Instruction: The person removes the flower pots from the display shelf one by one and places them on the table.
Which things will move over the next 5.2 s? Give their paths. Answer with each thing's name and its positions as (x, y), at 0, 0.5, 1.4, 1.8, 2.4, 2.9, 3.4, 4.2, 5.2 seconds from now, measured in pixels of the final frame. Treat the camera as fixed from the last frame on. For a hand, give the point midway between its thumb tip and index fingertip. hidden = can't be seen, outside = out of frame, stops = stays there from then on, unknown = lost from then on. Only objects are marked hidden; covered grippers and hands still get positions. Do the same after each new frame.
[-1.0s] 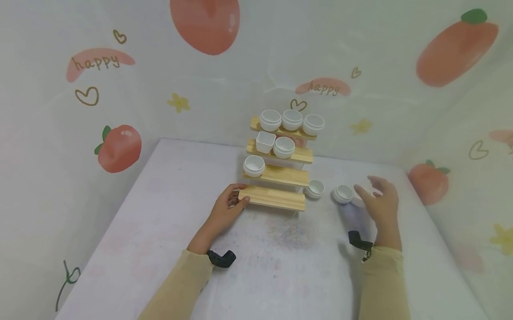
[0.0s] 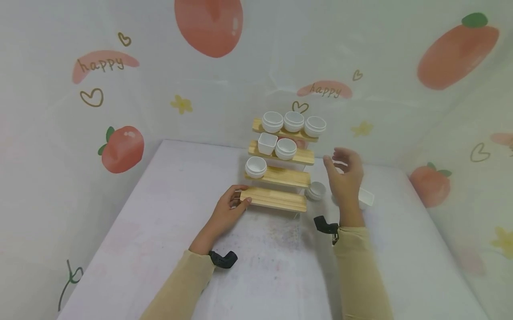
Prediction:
round white flower pot: (286, 149) (286, 149) (285, 149) (286, 149) (286, 149) (287, 150) (290, 153) (298, 162) (318, 184)
right hand: (330, 153) (307, 150) (284, 147) (284, 148) (285, 148) (286, 149) (289, 152) (297, 164) (320, 186)

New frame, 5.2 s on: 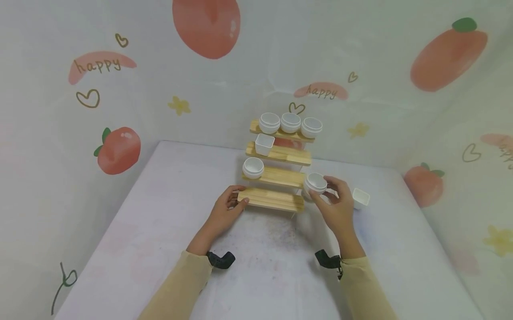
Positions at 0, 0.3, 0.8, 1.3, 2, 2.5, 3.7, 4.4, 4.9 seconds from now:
round white flower pot: (315, 184) (319, 190) (321, 198) (321, 206) (319, 209) (319, 209) (326, 209) stops
right hand: (317, 186) (320, 193) (323, 202) (322, 208) (321, 211) (321, 211) (328, 209) (322, 165) (316, 132)

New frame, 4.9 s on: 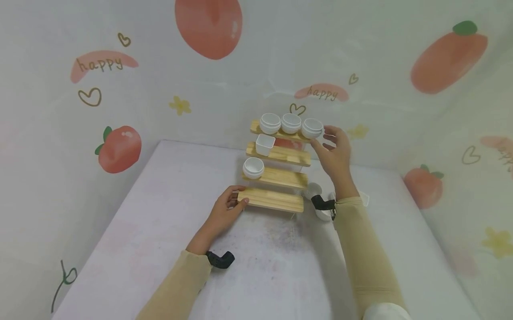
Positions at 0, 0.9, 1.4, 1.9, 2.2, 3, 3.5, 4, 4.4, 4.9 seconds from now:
round white flower pot: (312, 128) (311, 128) (321, 133) (334, 143) (338, 152) (345, 174) (346, 188) (346, 196) (347, 202) (347, 209)
right hand: (317, 133) (311, 126) (320, 131) (333, 142) (337, 152) (345, 174) (346, 187) (346, 195) (346, 201) (347, 207)

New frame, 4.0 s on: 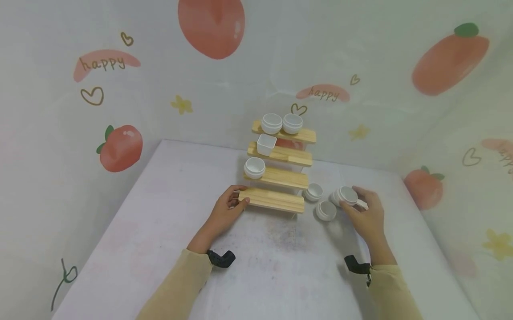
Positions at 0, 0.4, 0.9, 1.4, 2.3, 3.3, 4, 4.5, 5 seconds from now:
round white flower pot: (347, 196) (348, 203) (347, 209) (348, 215) stops
right hand: (347, 195) (347, 201) (348, 208) (348, 214) (346, 216) (347, 208) (336, 205) (325, 203) (314, 205)

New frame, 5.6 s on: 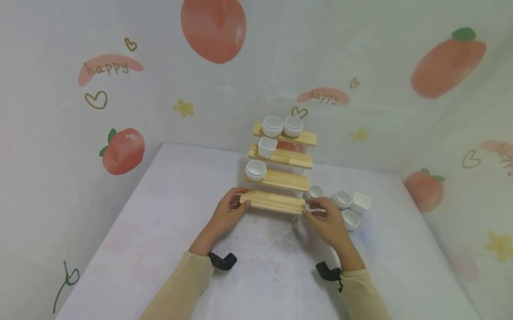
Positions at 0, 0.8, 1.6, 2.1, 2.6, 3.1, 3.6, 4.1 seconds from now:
left hand: (247, 197) (247, 197) (247, 196) (248, 196) (245, 193) (244, 175) (251, 166) (257, 169)

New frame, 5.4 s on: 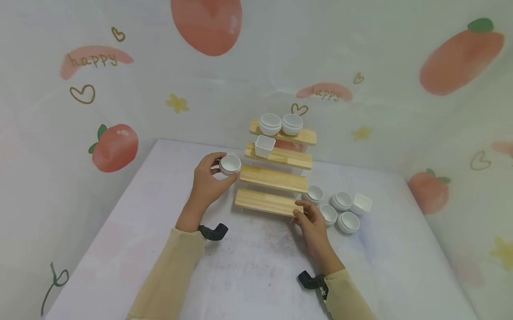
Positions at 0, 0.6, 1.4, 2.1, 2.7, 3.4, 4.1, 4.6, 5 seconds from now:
round white flower pot: (230, 164) (223, 175) (224, 180) (224, 181) (223, 182) (222, 181) (229, 191) (229, 191) hidden
left hand: (229, 164) (222, 175) (223, 181) (222, 181) (222, 181) (223, 180) (236, 159) (254, 153) (264, 150)

